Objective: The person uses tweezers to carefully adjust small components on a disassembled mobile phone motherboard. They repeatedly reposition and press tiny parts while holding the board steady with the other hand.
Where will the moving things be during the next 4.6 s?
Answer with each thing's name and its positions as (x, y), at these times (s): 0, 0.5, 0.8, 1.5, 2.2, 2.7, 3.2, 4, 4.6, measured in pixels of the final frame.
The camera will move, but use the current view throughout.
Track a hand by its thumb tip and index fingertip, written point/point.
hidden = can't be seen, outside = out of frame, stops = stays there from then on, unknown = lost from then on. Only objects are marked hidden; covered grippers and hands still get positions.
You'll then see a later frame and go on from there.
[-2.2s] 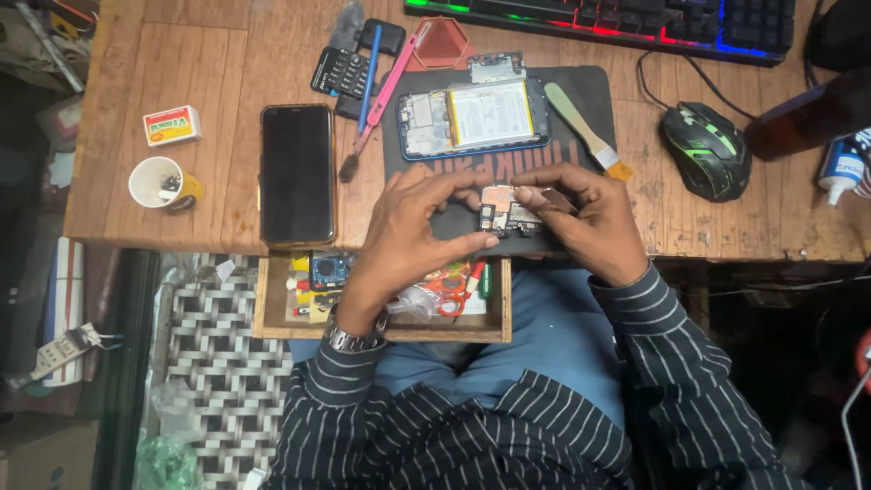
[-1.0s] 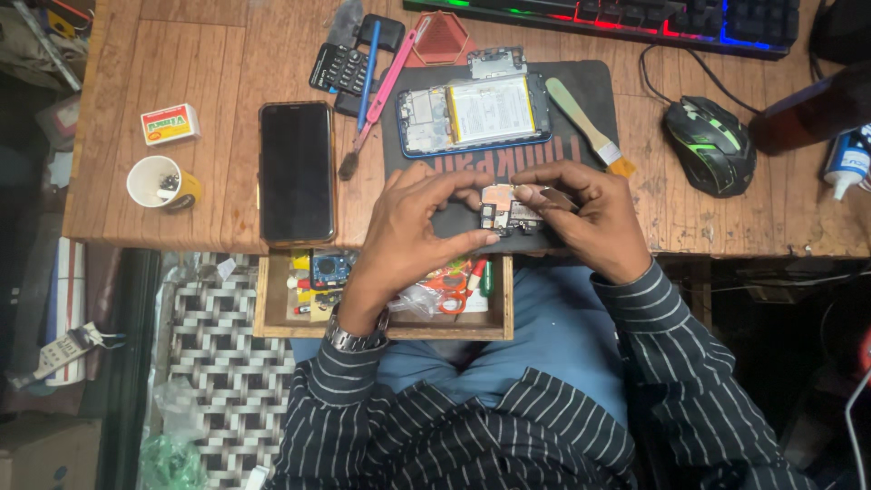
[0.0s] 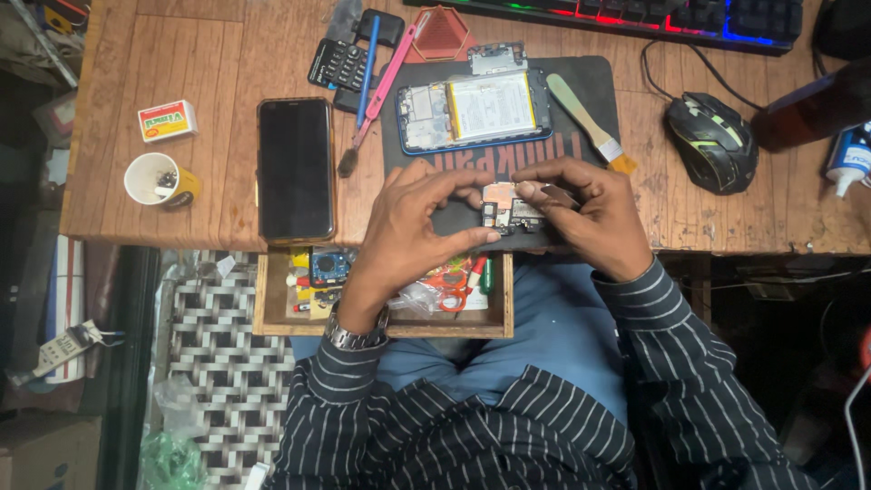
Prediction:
phone motherboard: (514, 206) (527, 221) (528, 233) (507, 216) (518, 149) (516, 133) (522, 140) (514, 116) (509, 117)
metal tweezers: (561, 196) (574, 211) (575, 223) (555, 206) (565, 143) (566, 127) (591, 122) (599, 88) (583, 104)
left hand: (495, 243)/(490, 177) (506, 256)/(503, 190) (506, 270)/(503, 206) (487, 251)/(483, 185) (499, 180)/(496, 114) (497, 163)/(488, 96) (501, 175)/(489, 110) (491, 149)/(478, 87) (504, 152)/(490, 72)
right hand: (526, 196)/(524, 182) (538, 208)/(533, 194) (539, 223)/(534, 208) (520, 205)/(516, 191) (531, 147)/(527, 124) (532, 126)/(527, 113) (548, 116)/(534, 108) (556, 83)/(539, 61) (540, 105)/(535, 91)

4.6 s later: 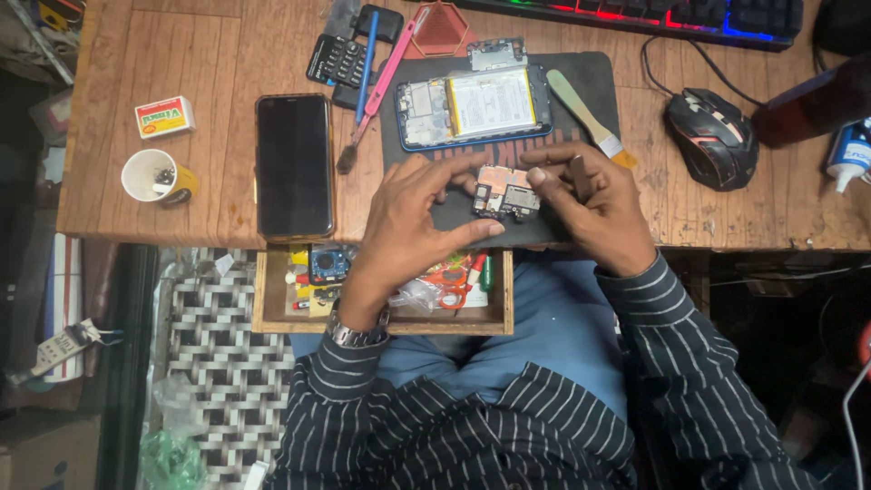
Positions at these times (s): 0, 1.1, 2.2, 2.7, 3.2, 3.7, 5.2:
phone motherboard: (506, 193) (663, 301) (848, 229) outside outside outside outside
metal tweezers: (581, 180) (748, 274) outside outside outside outside outside
left hand: (501, 232)/(487, 154) (651, 314)/(654, 265) (846, 271)/(841, 228) outside outside outside outside
right hand: (538, 180)/(533, 164) (724, 274)/(696, 257) outside outside outside outside outside

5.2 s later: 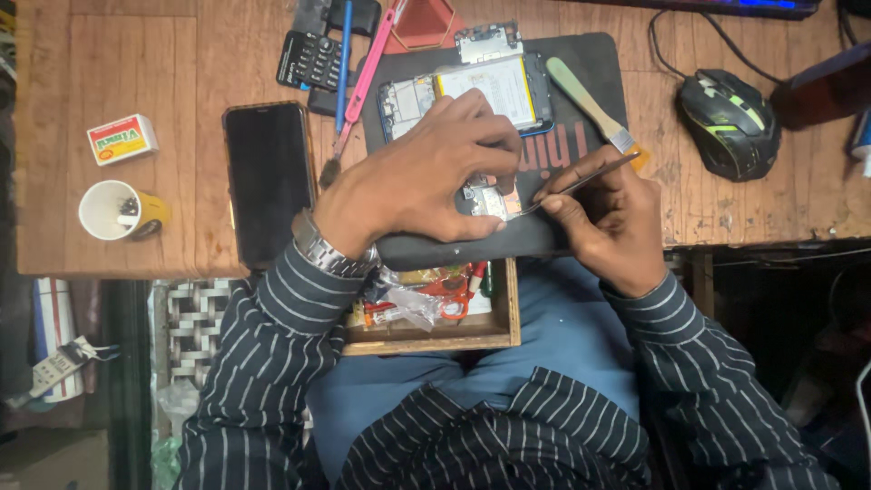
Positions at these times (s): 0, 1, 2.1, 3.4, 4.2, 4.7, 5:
phone motherboard: (491, 195) (453, 208) (429, 205) (430, 207) (429, 198) (429, 191) (439, 195)
metal tweezers: (576, 184) (546, 194) (529, 194) (526, 196) (525, 187) (525, 180) (536, 183)
left hand: (486, 230)/(497, 188) (449, 257)/(476, 212) (428, 260)/(451, 213) (430, 258)/(453, 212) (428, 249)/(451, 206) (426, 243)/(448, 197) (435, 245)/(457, 200)
right hand: (547, 196)/(561, 188) (516, 210)/(526, 200) (501, 208)/(512, 198) (499, 210)/(510, 200) (496, 200)/(507, 192) (496, 196)/(507, 185) (507, 195)/(521, 187)

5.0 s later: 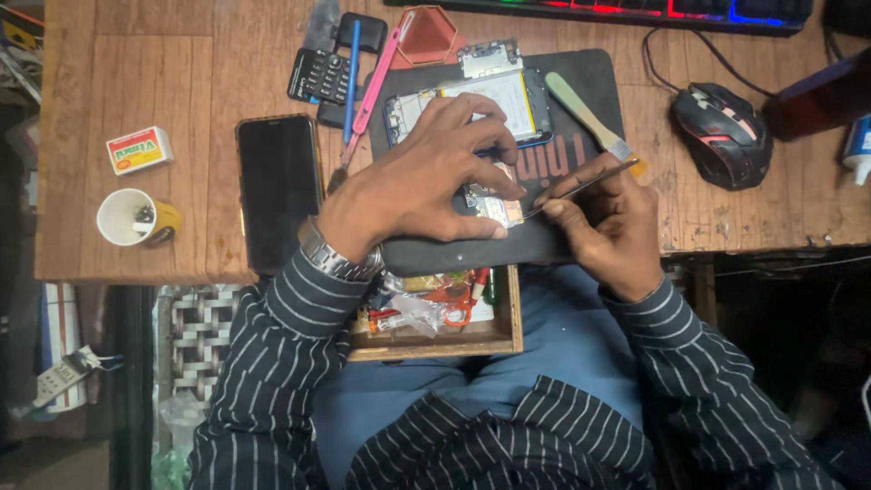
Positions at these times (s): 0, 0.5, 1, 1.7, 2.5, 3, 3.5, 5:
metal tweezers: (577, 189) (579, 191) (582, 196) (586, 199) (584, 198) (586, 196) (586, 194) (596, 183)

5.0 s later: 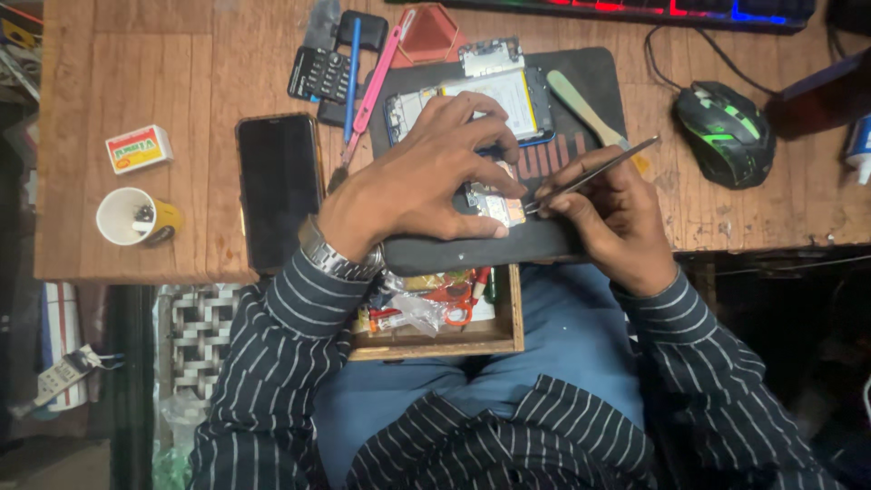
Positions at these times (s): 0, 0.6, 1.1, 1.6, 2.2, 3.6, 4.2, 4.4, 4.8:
metal tweezers: (593, 173) (574, 192) stops
right hand: (561, 193)/(568, 177) (550, 208)/(551, 201) stops

